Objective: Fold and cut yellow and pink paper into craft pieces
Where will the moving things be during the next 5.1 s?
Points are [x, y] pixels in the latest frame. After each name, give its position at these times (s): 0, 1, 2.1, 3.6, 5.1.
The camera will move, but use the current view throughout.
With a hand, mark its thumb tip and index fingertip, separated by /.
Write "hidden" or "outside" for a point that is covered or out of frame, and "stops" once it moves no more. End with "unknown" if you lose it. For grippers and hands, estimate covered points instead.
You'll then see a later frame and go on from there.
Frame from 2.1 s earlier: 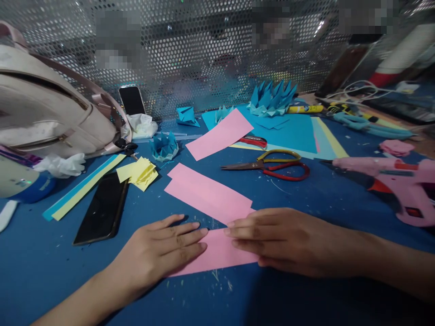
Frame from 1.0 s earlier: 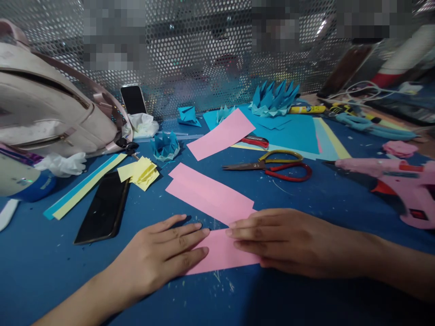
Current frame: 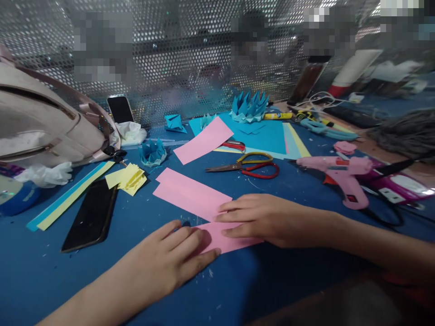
creased pink paper strip: [217, 238] [202, 239] [195, 247] [206, 256] [212, 278]
left hand: [198, 258]/[219, 249] [232, 298]/[240, 252] [216, 305]/[230, 258] [178, 255]/[170, 246] [174, 222]/[175, 229]
right hand: [249, 228]/[224, 238] [250, 240]/[227, 237] [155, 254]/[141, 239] [204, 253]/[201, 227] [181, 245]/[184, 226]

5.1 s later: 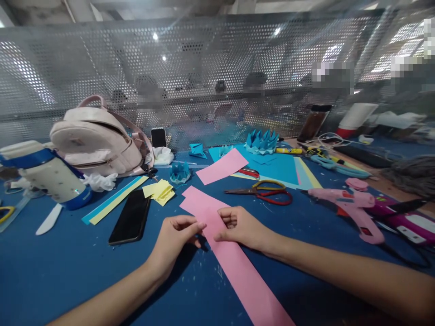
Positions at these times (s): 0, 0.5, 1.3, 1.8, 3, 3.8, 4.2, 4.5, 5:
creased pink paper strip: [238, 270] [243, 266] [244, 277] [234, 279] [234, 269] [227, 246] [210, 221] [203, 209] [195, 198]
left hand: [209, 223]/[207, 231] [207, 221]/[204, 232] [214, 230]/[209, 243] [214, 233]/[209, 245] [205, 220]/[199, 232] [193, 208]/[190, 216] [180, 198]/[177, 202] [172, 193]/[170, 195] [165, 189]/[162, 190]
right hand: [213, 241]/[212, 230] [212, 226]/[220, 229] [214, 224]/[222, 225] [218, 221]/[233, 229] [212, 230]/[233, 235] [215, 224]/[233, 230] [219, 215]/[232, 226] [220, 211]/[234, 220] [223, 203]/[229, 213]

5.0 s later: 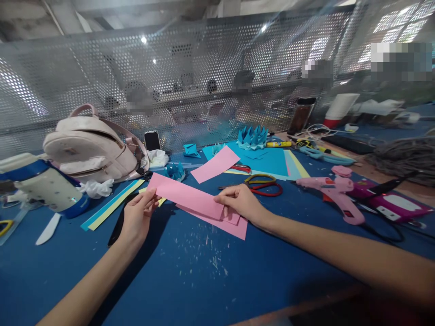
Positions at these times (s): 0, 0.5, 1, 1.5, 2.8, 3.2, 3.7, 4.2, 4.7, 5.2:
creased pink paper strip: [186, 196] [195, 206] [218, 208] [220, 225] [220, 228] [223, 231] [221, 240] [211, 238] [216, 233] [224, 231]
left hand: [158, 189]/[155, 191] [166, 195]/[164, 197] [185, 210]/[182, 209] [213, 213]/[211, 221] [166, 227]/[164, 233] [194, 225]/[198, 235] [198, 229]/[201, 235] [180, 230]/[182, 239] [197, 229]/[200, 229] [195, 225]/[194, 233]
right hand: [212, 197]/[219, 207] [211, 210]/[218, 214] [223, 195]/[223, 199] [225, 206]/[223, 209] [250, 223]/[252, 221] [253, 224]/[247, 220] [215, 227]/[216, 226] [251, 200]/[254, 206] [230, 221]/[228, 224] [247, 213]/[250, 218]

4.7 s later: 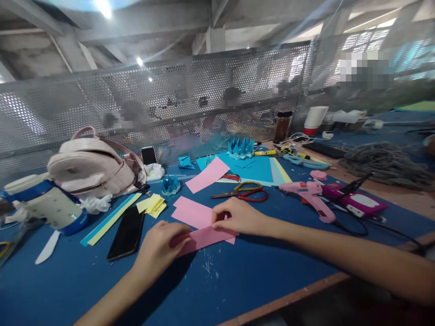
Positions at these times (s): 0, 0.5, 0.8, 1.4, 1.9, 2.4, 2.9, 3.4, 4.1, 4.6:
creased pink paper strip: [205, 237] [210, 234] [210, 235] [211, 230] [191, 225] [189, 210] [201, 190] [200, 205] [200, 226] [198, 230]
left hand: [188, 234]/[191, 234] [185, 230]/[185, 238] [176, 235]/[177, 242] [177, 229]/[177, 241] [163, 222]/[166, 225] [157, 222]/[149, 199] [180, 200]/[176, 186] [182, 200]/[179, 192] [189, 206]/[183, 197] [190, 208]/[186, 201]
right hand: [216, 225]/[215, 228] [230, 217]/[233, 222] [232, 218]/[234, 223] [241, 202]/[236, 198] [201, 220]/[196, 211] [199, 206]/[203, 210] [205, 189]/[209, 198] [201, 199]/[197, 200] [198, 206]/[194, 212] [197, 208]/[194, 214]

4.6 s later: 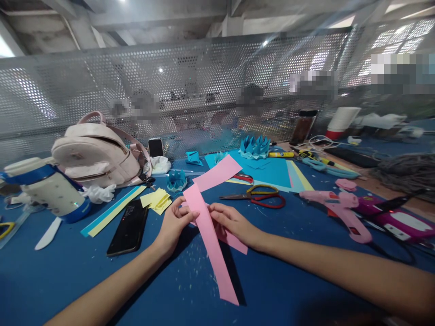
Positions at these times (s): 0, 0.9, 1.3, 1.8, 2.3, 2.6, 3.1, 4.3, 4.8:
creased pink paper strip: [209, 237] [229, 249] [221, 265] [222, 269] [223, 271] [223, 272] [223, 273] [222, 272] [215, 266]
left hand: [201, 211]/[195, 201] [207, 223]/[207, 217] [208, 217]/[203, 215] [213, 226]/[207, 224] [216, 230]/[208, 228] [214, 231]/[209, 231] [212, 234]/[209, 232] [215, 230]/[203, 233] [212, 227]/[202, 228]
right hand: [210, 212]/[205, 218] [213, 210]/[206, 201] [210, 221]/[208, 219] [210, 226]/[210, 225] [210, 230]/[213, 229] [213, 232]/[214, 231] [214, 234]/[215, 231] [210, 232]/[212, 229] [209, 224]/[212, 224]

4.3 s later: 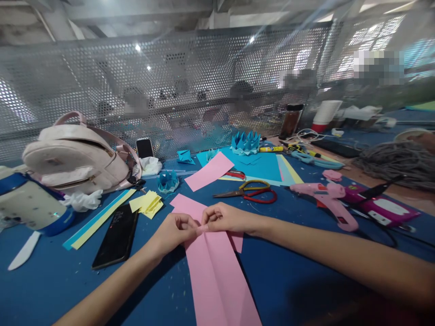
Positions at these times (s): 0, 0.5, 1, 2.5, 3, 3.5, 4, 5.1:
creased pink paper strip: [216, 275] [208, 270] [210, 268] [207, 251] [203, 237] [204, 243] [202, 233] [199, 214]
left hand: [207, 232]/[195, 235] [203, 229]/[195, 230] [202, 226]/[188, 231] [192, 215]/[191, 213] [194, 218]/[193, 218] [194, 219]/[192, 219] [195, 217]/[193, 217] [193, 216]/[192, 214]
right hand: [202, 235]/[205, 230] [200, 227]/[204, 225] [202, 224]/[210, 221] [205, 211]/[207, 209] [204, 210]/[210, 211] [204, 215]/[202, 214] [204, 206]/[206, 210] [204, 206]/[203, 203]

